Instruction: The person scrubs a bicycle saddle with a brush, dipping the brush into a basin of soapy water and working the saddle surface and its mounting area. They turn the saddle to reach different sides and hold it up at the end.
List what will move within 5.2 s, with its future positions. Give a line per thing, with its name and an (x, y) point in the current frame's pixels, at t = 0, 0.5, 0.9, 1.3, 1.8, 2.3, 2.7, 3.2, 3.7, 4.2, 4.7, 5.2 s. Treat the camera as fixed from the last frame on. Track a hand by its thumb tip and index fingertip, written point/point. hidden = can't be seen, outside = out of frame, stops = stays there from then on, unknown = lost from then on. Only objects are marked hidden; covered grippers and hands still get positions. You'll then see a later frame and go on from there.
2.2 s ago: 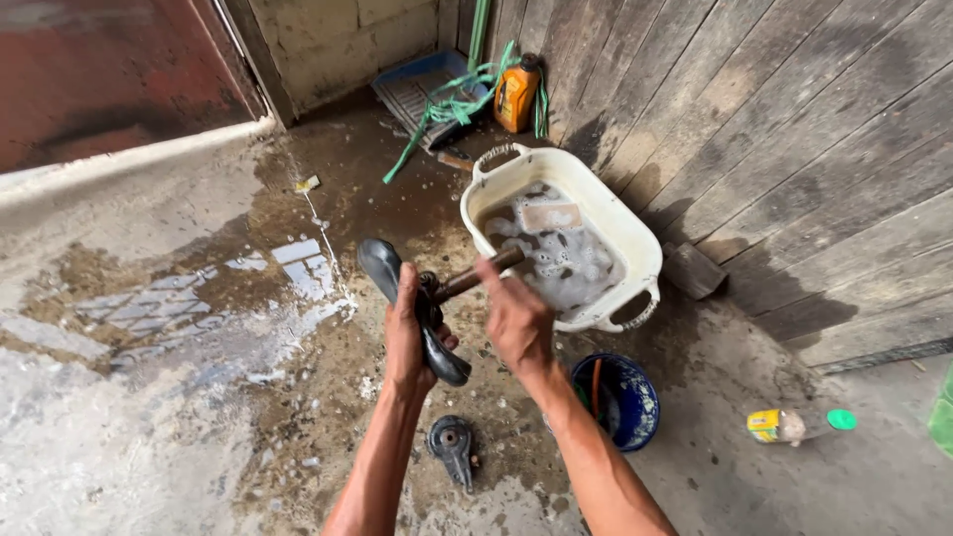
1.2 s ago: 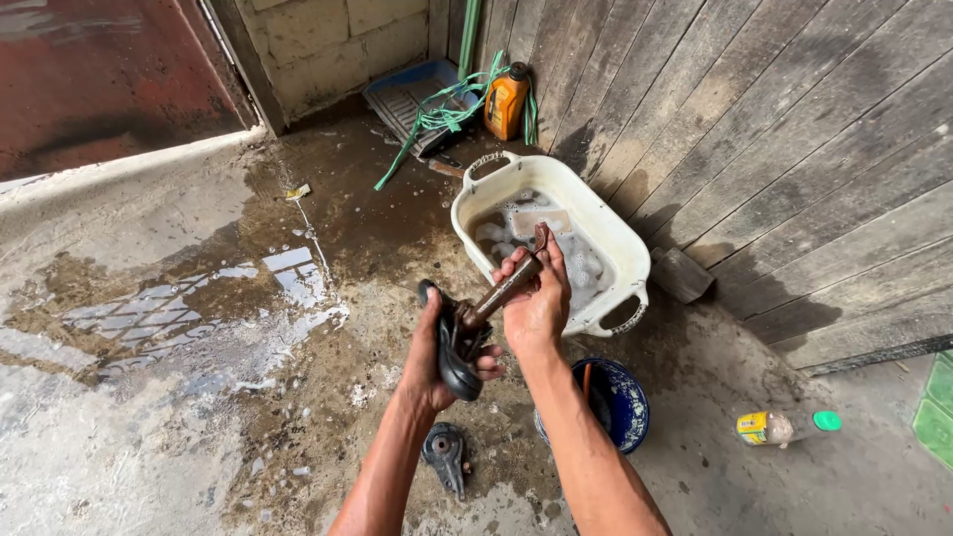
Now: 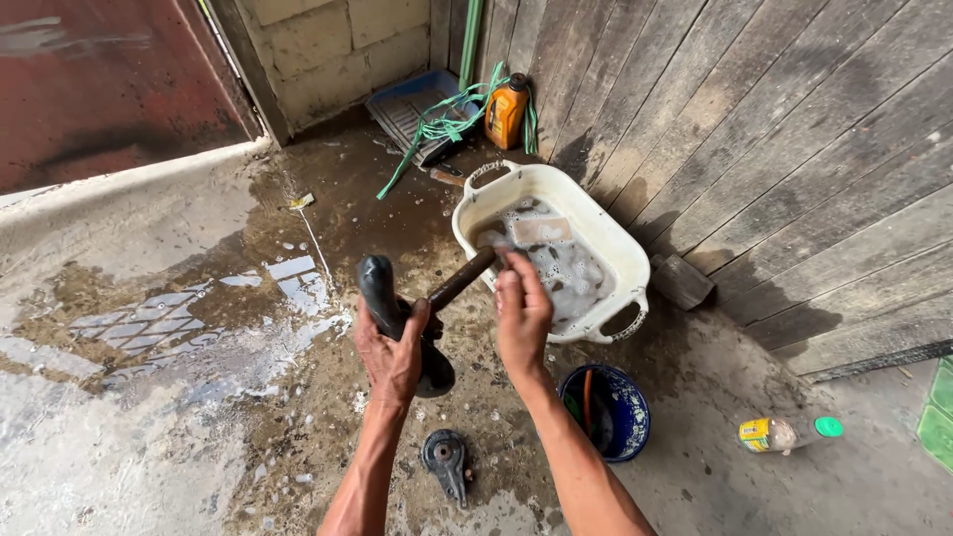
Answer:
black bicycle saddle with rusty seat post: (408, 322) (412, 320) (404, 318) (408, 321) (411, 323) (407, 327) (409, 332) stops
left hand: (420, 304)/(396, 294) (432, 307)/(404, 302) (424, 304)/(399, 292) (433, 307)/(404, 291) (416, 292)/(399, 293) (401, 288)/(397, 307) (400, 296)/(404, 308) (400, 292)/(405, 310) (402, 296)/(407, 313) (402, 301)/(408, 316) (414, 296)/(407, 315) (415, 297)/(407, 313)
right hand: (517, 275)/(514, 251) (477, 306)/(456, 268) (467, 300)/(445, 273) (462, 301)/(464, 316) (472, 304)/(452, 277) (479, 304)/(466, 269) (490, 330)/(461, 274) (462, 326)/(440, 296) (477, 317)/(456, 286) (475, 312)/(457, 287) (473, 317)/(454, 298) (492, 305)/(477, 287)

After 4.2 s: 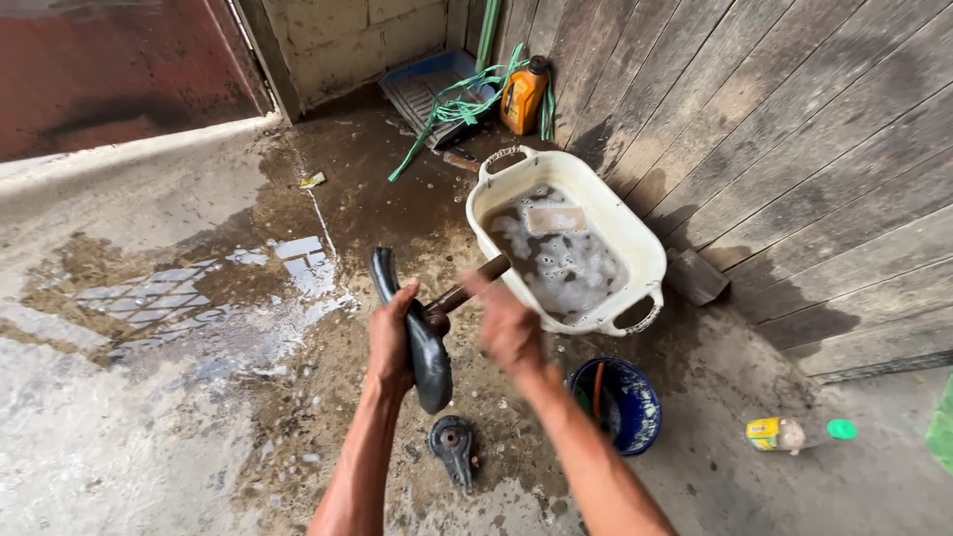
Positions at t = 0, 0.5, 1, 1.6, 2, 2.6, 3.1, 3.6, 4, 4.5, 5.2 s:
left hand: (411, 286)/(416, 300) (424, 280)/(416, 300) (425, 282)/(416, 297) (412, 285)/(416, 297) (419, 282)/(422, 296) (418, 281)/(432, 302) (423, 280)/(436, 299) (417, 282)/(423, 294) (423, 285)/(425, 292) (429, 286)/(434, 298) (437, 301)/(427, 308)
right hand: (486, 300)/(467, 273) (484, 305)/(463, 284) (502, 293)/(487, 274) (494, 297)/(478, 267) (494, 296)/(477, 283) (493, 301)/(478, 268) (490, 307)/(461, 279) (475, 304)/(479, 270) (490, 291)/(483, 267) (487, 295)/(484, 287) (471, 321)/(462, 310)

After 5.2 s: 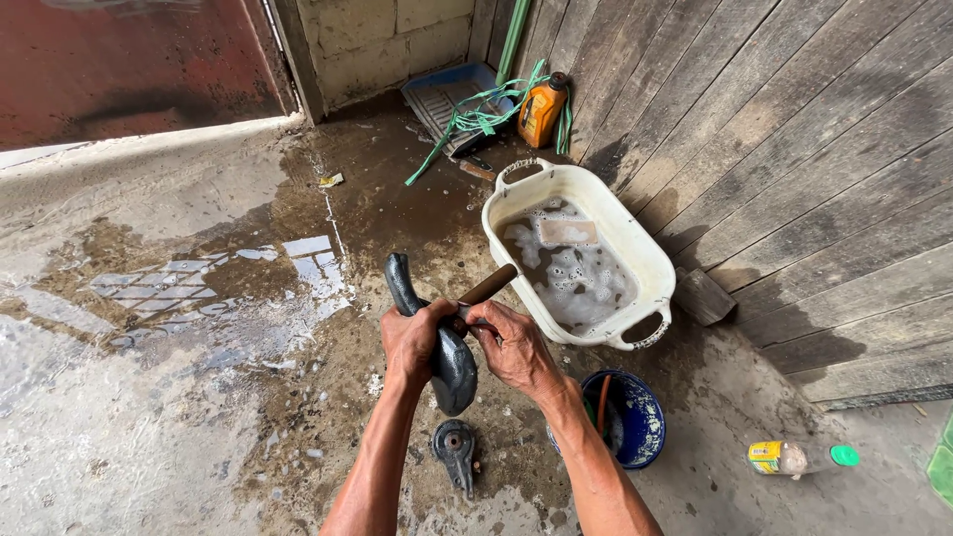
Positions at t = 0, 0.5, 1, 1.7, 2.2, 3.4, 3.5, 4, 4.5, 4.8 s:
black bicycle saddle with rusty seat post: (442, 332) (439, 333) (441, 333) (432, 328) (432, 319) (427, 325) (424, 327) (423, 328) (410, 317) (432, 326)
left hand: (446, 305)/(435, 312) (443, 303)/(443, 305) (441, 298)/(448, 298) (435, 288)/(428, 297) (455, 298)/(432, 281) (445, 298)/(424, 298) (432, 293)/(419, 303) (423, 290)/(411, 305) (422, 286)/(404, 283) (450, 302)/(437, 294)
right hand: (478, 327)/(471, 316) (467, 336)/(460, 307) (468, 330)/(463, 301) (502, 298)/(491, 268) (496, 308)/(471, 286) (486, 320)/(462, 295) (475, 326)/(450, 299) (459, 341)/(440, 308) (462, 342)/(443, 310) (464, 325)/(451, 317)

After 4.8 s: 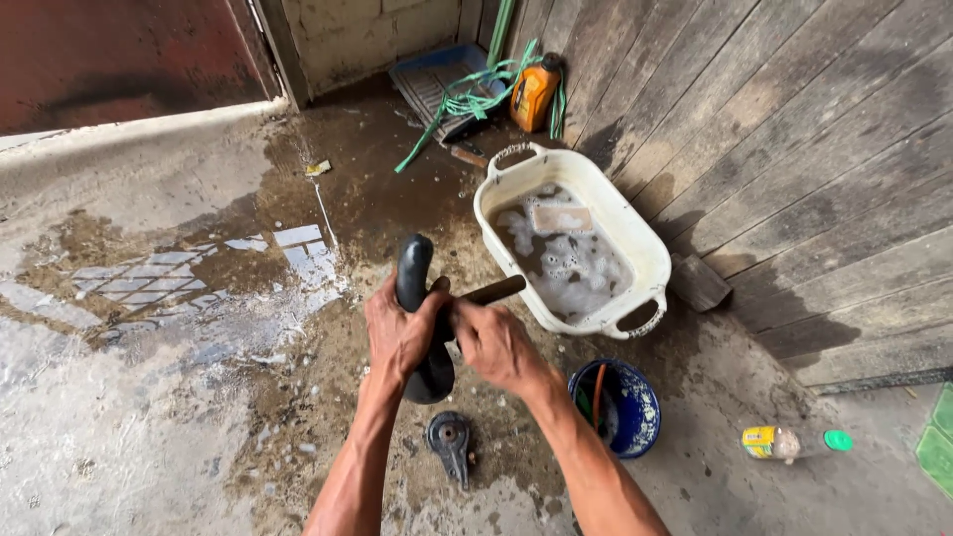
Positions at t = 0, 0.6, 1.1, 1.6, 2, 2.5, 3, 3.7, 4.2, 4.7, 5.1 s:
black bicycle saddle with rusty seat post: (424, 317) (429, 316) (419, 314) (418, 325) (415, 328) (444, 319) (459, 327) (472, 340) (471, 343) (475, 332) (486, 330)
left hand: (443, 292)/(429, 284) (453, 293)/(435, 284) (412, 272)/(412, 291) (412, 272)/(416, 290) (410, 276)/(418, 298) (445, 275)/(442, 290) (464, 281)/(460, 301) (480, 293)/(481, 316) (484, 288)/(486, 317) (482, 286)/(479, 304) (506, 323)/(486, 295)
right hand: (457, 315)/(444, 307) (468, 317)/(445, 307) (465, 307)/(448, 269) (476, 311)/(456, 276) (471, 323)/(442, 295) (487, 315)/(475, 291) (503, 330)/(486, 300) (516, 318)/(510, 325) (508, 318)/(516, 322) (508, 303)/(516, 311) (516, 324)/(523, 329)

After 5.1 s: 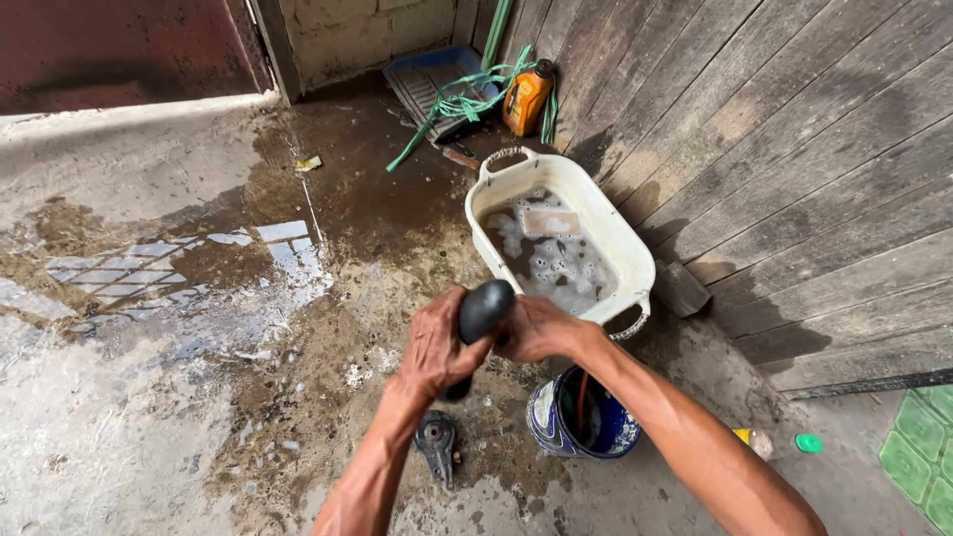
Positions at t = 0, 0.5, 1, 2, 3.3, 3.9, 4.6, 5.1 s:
black bicycle saddle with rusty seat post: (474, 331) (469, 327) (461, 324) (430, 317) (426, 324) (431, 327) (429, 348) (431, 347)
left hand: (495, 323)/(476, 296) (490, 316)/(474, 294) (464, 295)/(454, 282) (450, 292)/(438, 274) (439, 295)/(427, 276) (446, 297)/(433, 282) (437, 308)/(427, 320) (442, 306)/(431, 315)
right hand: (503, 326)/(510, 331) (504, 340)/(516, 337) (493, 313)/(512, 320) (518, 313)/(536, 316) (516, 318)/(533, 324) (525, 327)/(533, 330) (515, 312)/(525, 323) (514, 314)/(531, 324)

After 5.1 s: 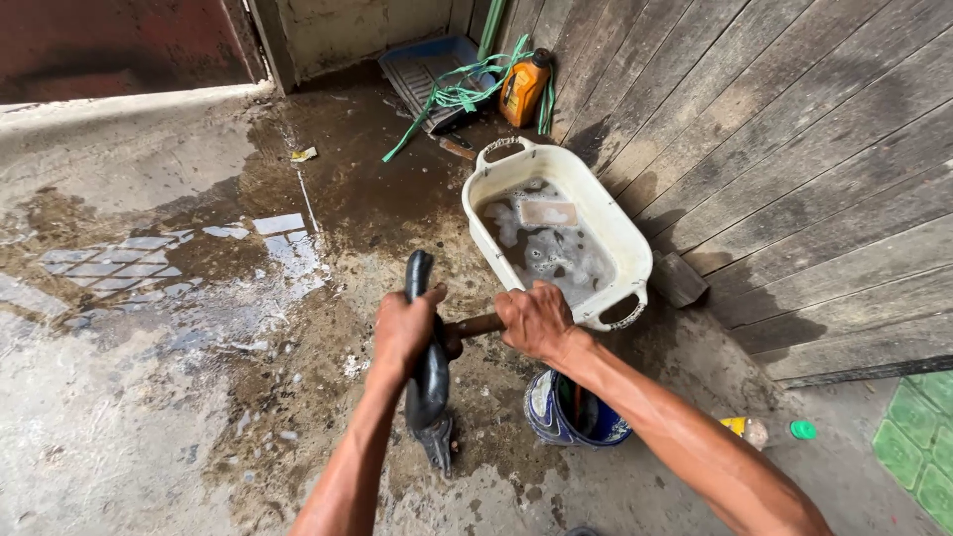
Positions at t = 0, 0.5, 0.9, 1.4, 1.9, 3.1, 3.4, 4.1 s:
black bicycle saddle with rusty seat post: (429, 338) (432, 331) (434, 341) (438, 345) (446, 338) (428, 317) stops
small reddish-brown piece of sandpaper: hidden hidden hidden hidden hidden (514, 288) (533, 297) (510, 310)
left hand: (440, 297)/(429, 306) (442, 290)/(429, 288) (443, 294)/(435, 313) (447, 297)/(440, 313) (452, 297)/(443, 292) (437, 276)/(429, 285) stops
right hand: (511, 306)/(529, 316) (506, 313)/(509, 312) (497, 307)/(509, 323) (495, 312)/(498, 322) (484, 326)/(491, 335) (533, 279)/(509, 279) (542, 287)/(519, 295) (522, 300)/(496, 284)

